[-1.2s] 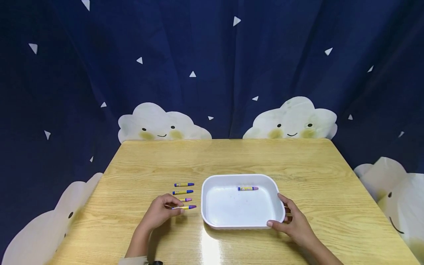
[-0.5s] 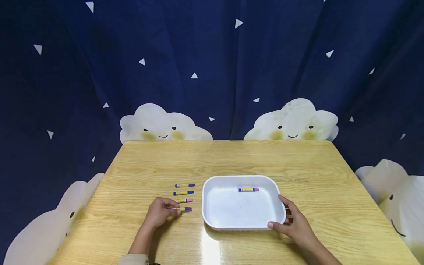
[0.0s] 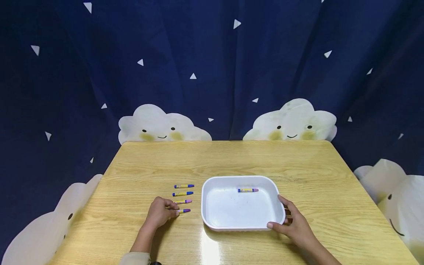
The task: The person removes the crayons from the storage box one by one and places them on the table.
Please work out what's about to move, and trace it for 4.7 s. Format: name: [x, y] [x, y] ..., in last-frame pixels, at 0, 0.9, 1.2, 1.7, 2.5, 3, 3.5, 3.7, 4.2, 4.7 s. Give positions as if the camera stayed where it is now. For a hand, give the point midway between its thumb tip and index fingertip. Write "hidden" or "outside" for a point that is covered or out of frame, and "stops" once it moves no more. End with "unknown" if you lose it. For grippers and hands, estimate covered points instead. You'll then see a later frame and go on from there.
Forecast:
light purple crayon with yellow wrapper: [248, 190] [248, 190] [248, 190] [248, 190] [250, 193] [249, 193] [251, 196] [253, 199] [232, 207] [208, 208]
left hand: [180, 211] [208, 193] [227, 191] [242, 188] [250, 195] [249, 196] [249, 196] [250, 198] [229, 207] [205, 209]

